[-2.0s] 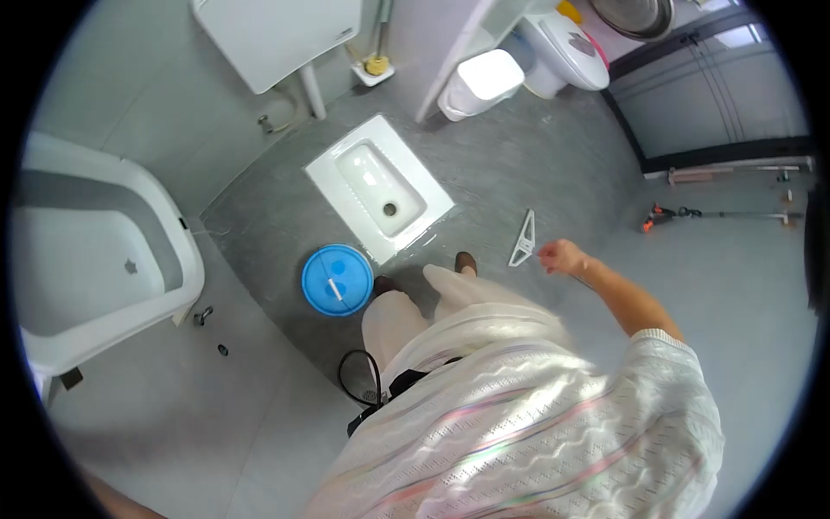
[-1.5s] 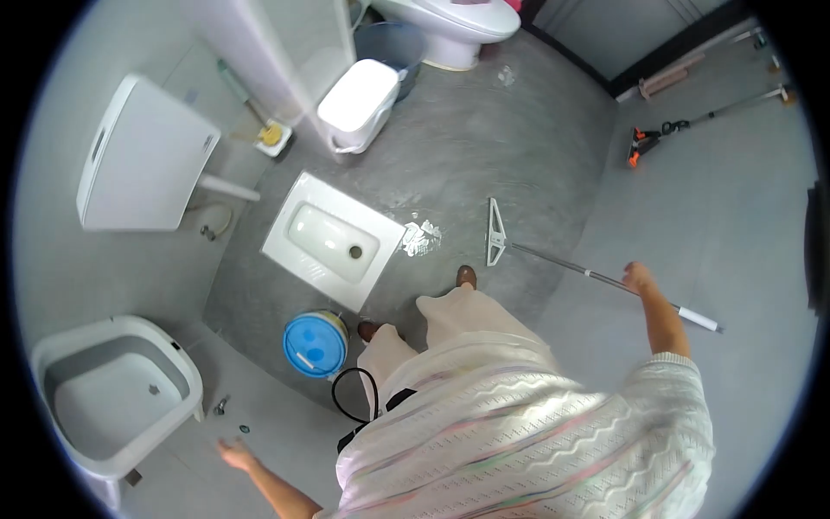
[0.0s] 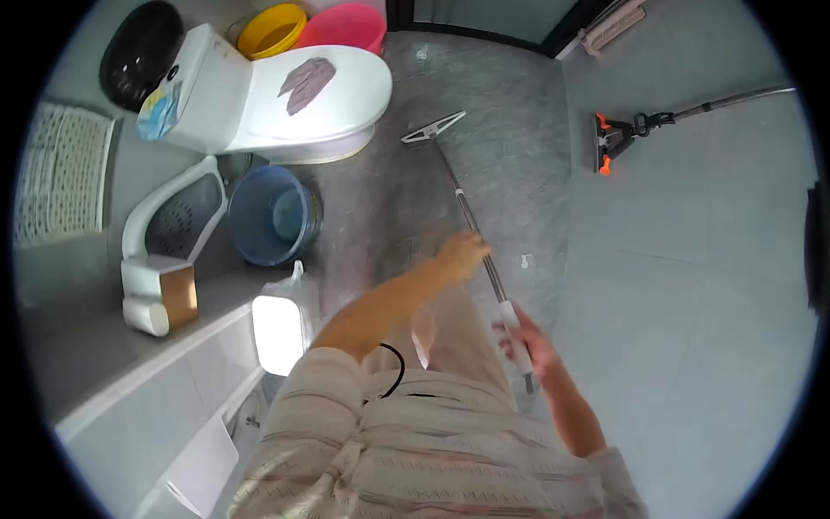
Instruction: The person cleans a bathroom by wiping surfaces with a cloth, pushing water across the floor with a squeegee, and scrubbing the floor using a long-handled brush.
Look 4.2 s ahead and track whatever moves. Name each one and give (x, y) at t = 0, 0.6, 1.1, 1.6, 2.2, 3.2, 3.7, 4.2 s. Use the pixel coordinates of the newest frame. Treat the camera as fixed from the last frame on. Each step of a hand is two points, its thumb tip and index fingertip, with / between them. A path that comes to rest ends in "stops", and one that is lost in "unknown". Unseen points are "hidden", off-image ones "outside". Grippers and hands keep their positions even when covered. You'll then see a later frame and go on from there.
long-handled white floor squeegee: (467, 211) (471, 151) (446, 73) (467, 71) (473, 118) (491, 151) (501, 103) (522, 100)
left hand: (467, 265)/(484, 253) (497, 181)/(498, 182) (476, 84)/(478, 83) (486, 76)/(487, 76) (488, 124)/(488, 126) (492, 173)/(494, 171) (512, 117)/(513, 116) (539, 114)/(542, 114)
right hand: (511, 330)/(512, 305) (548, 209)/(534, 195) (530, 59)/(518, 67) (521, 57)/(513, 64) (522, 120)/(521, 128) (532, 180)/(522, 177) (558, 112)/(545, 117) (592, 106)/(582, 113)

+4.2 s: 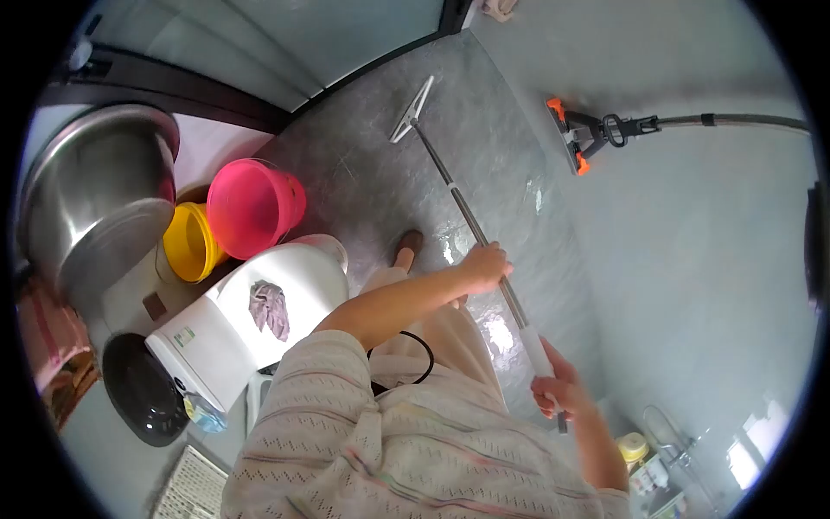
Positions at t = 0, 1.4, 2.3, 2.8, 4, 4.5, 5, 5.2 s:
long-handled white floor squeegee: (466, 211) (349, 337) (376, 348) stops
yellow scrub brush with green handle: hidden hidden (369, 508) (358, 503) outside (531, 356) (576, 230) (556, 167)
left hand: (494, 282)/(498, 277) (382, 495)/(382, 492) (407, 491)/(403, 488) (349, 498)/(342, 499) outside (500, 425)/(500, 413) (510, 323)/(509, 311) (506, 264)/(506, 254)
right hand: (539, 387)/(537, 341) outside outside outside (487, 510)/(487, 507) (545, 365)/(544, 360) (585, 269)/(585, 251) (571, 206)/(572, 191)

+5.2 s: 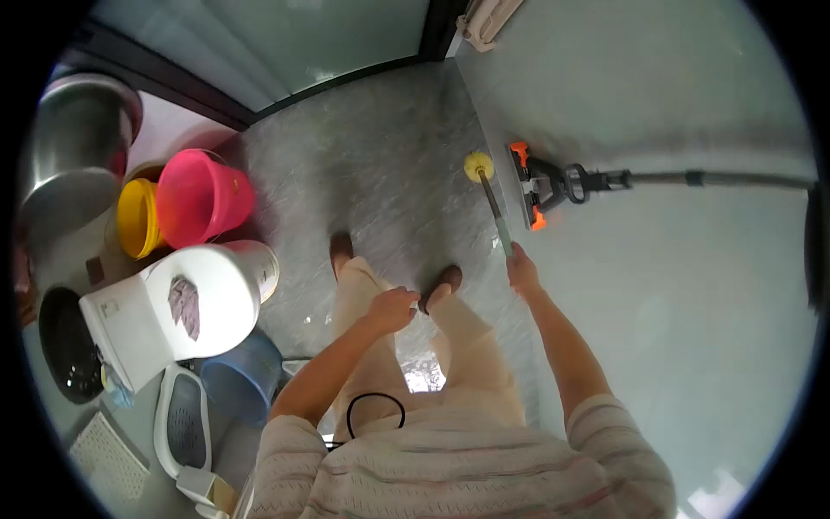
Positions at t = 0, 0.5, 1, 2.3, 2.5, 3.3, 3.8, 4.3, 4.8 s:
yellow scrub brush with green handle: (497, 214) (473, 148) (474, 137) (452, 91) (479, 160) (448, 88) (468, 156) (472, 150) (469, 131)
left hand: (413, 311)/(417, 299) (424, 243)/(428, 241) (425, 200)/(428, 197) (413, 184)/(416, 182) (417, 188)/(420, 186) (420, 190)/(422, 188) (421, 191)/(422, 188) (425, 196)/(428, 190) (426, 199)/(430, 194)
right hand: (508, 260)/(513, 243) (480, 182)/(485, 169) (481, 166)/(487, 150) (465, 132)/(471, 119) (487, 190)/(493, 173) (459, 114)/(465, 103) (471, 184)/(478, 167) (475, 187)/(483, 171) (475, 175)/(484, 161)

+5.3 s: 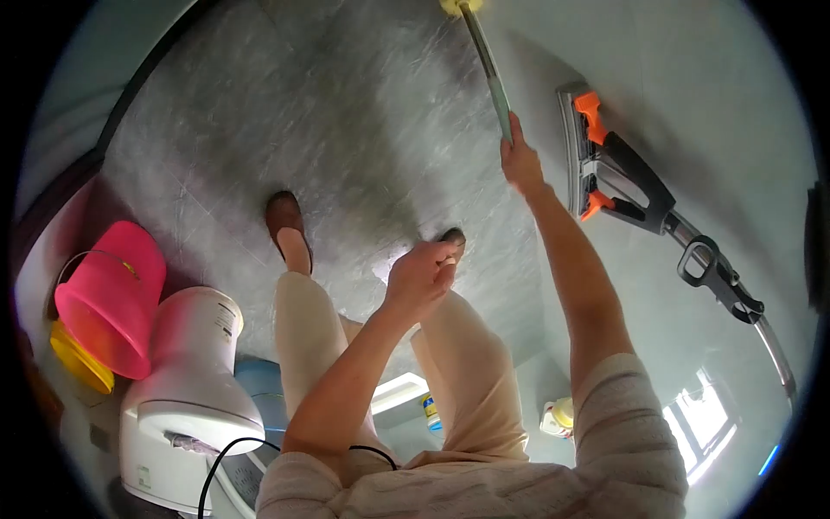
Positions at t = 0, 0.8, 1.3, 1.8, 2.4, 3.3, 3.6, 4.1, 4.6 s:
yellow scrub brush with green handle: (493, 75) (509, 124) (535, 227) (516, 155) outside outside outside (458, 12) outside
left hand: (449, 267)/(450, 248) (453, 270)/(454, 252) (463, 278)/(464, 259) (447, 264)/(447, 246) (411, 241)/(411, 221) (395, 233)/(393, 217) (395, 228)/(394, 210) (392, 233)/(392, 219) (396, 240)/(395, 224)
right hand: (507, 162)/(520, 135) (522, 213)/(536, 187) (539, 286)/(550, 264) (520, 207)/(533, 179) (465, 45)/(477, 22) (450, 6)/outside outside (484, 60)/(492, 39) (464, 37)/(477, 21)

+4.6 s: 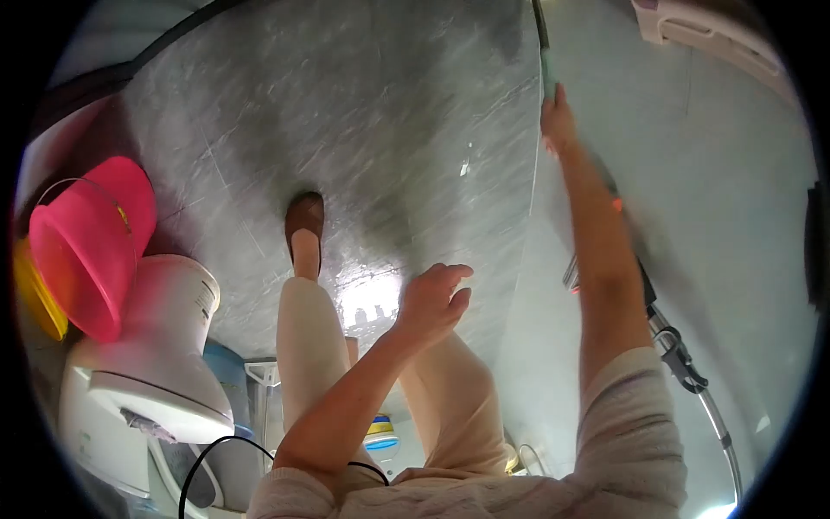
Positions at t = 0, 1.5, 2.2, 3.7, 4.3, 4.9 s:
yellow scrub brush with green handle: (545, 48) (527, 311) (494, 279) (371, 80) (438, 229) (460, 230)
left hand: (464, 288)/(464, 273) (482, 322)/(486, 311) (430, 356)/(431, 344) (375, 363)/(375, 351) (386, 360)/(386, 347) (394, 362)/(395, 349)
right hand: (546, 123)/(557, 111) (520, 353)/(531, 339) (500, 319)/(510, 299) (400, 176)/(417, 142) (454, 293)/(467, 268) (478, 289)/(491, 265)

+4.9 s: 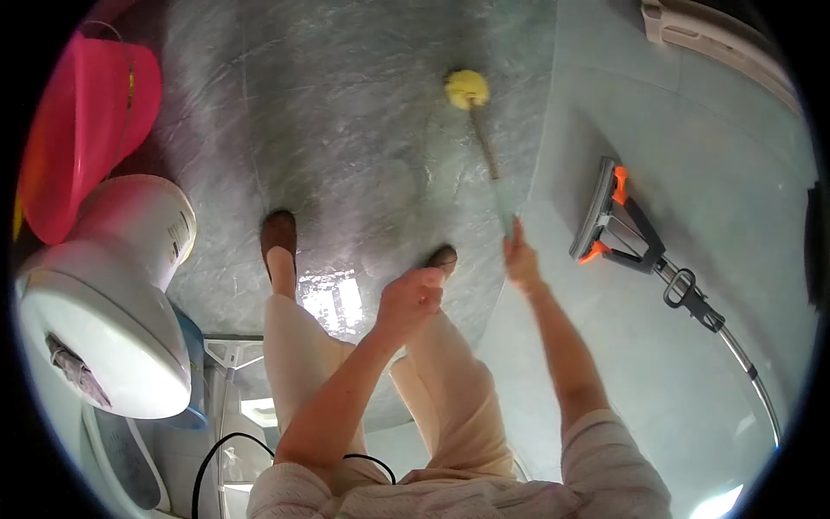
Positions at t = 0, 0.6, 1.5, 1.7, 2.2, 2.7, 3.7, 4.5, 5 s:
yellow scrub brush with green handle: (494, 175) (298, 139) (278, 74) (266, 60) (324, 176) (311, 126) (495, 210) (458, 158) (437, 157)
left hand: (437, 290)/(438, 276) (386, 288)/(383, 262) (366, 284)/(367, 256) (374, 289)/(375, 264) (394, 323)/(391, 310) (403, 319)/(398, 307) (417, 311)/(412, 303) (431, 320)/(427, 300) (421, 335)/(419, 321)
right hand: (507, 237)/(521, 212) (363, 199)/(355, 166) (312, 122)/(312, 85) (301, 126)/(307, 91) (373, 219)/(367, 185) (381, 166)/(360, 136) (502, 267)/(513, 241) (467, 243)/(482, 215) (442, 243)/(458, 217)

